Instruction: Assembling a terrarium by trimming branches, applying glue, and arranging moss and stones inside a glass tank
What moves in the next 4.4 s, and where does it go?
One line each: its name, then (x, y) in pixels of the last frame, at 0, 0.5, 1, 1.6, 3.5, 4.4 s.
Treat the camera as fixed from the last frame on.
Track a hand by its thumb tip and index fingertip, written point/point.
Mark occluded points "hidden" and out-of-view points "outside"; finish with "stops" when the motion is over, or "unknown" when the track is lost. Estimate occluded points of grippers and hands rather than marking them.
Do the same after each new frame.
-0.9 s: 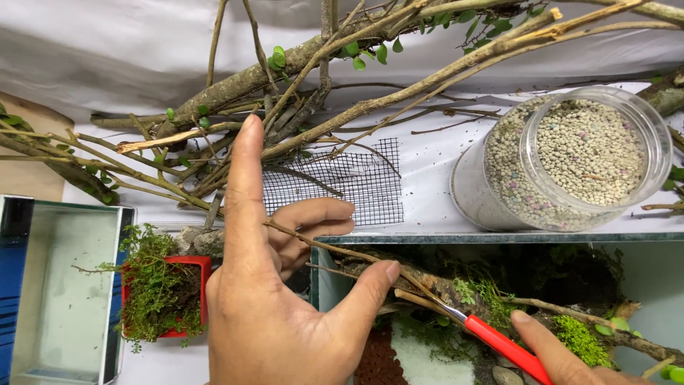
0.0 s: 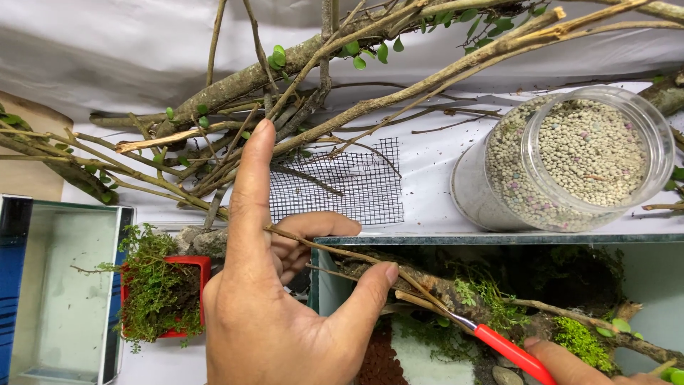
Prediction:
red utility knife: hidden hidden hidden (512, 343) (489, 339) (475, 330)
thin brown twig: (354, 256) (354, 256) (352, 257) (352, 258) (342, 265) (338, 269)
left hand: (385, 262)/(256, 122) (385, 262)/(256, 123) (387, 265)/(257, 124) (385, 267)/(264, 126) (379, 272)/(264, 136) (380, 282)/(257, 136)

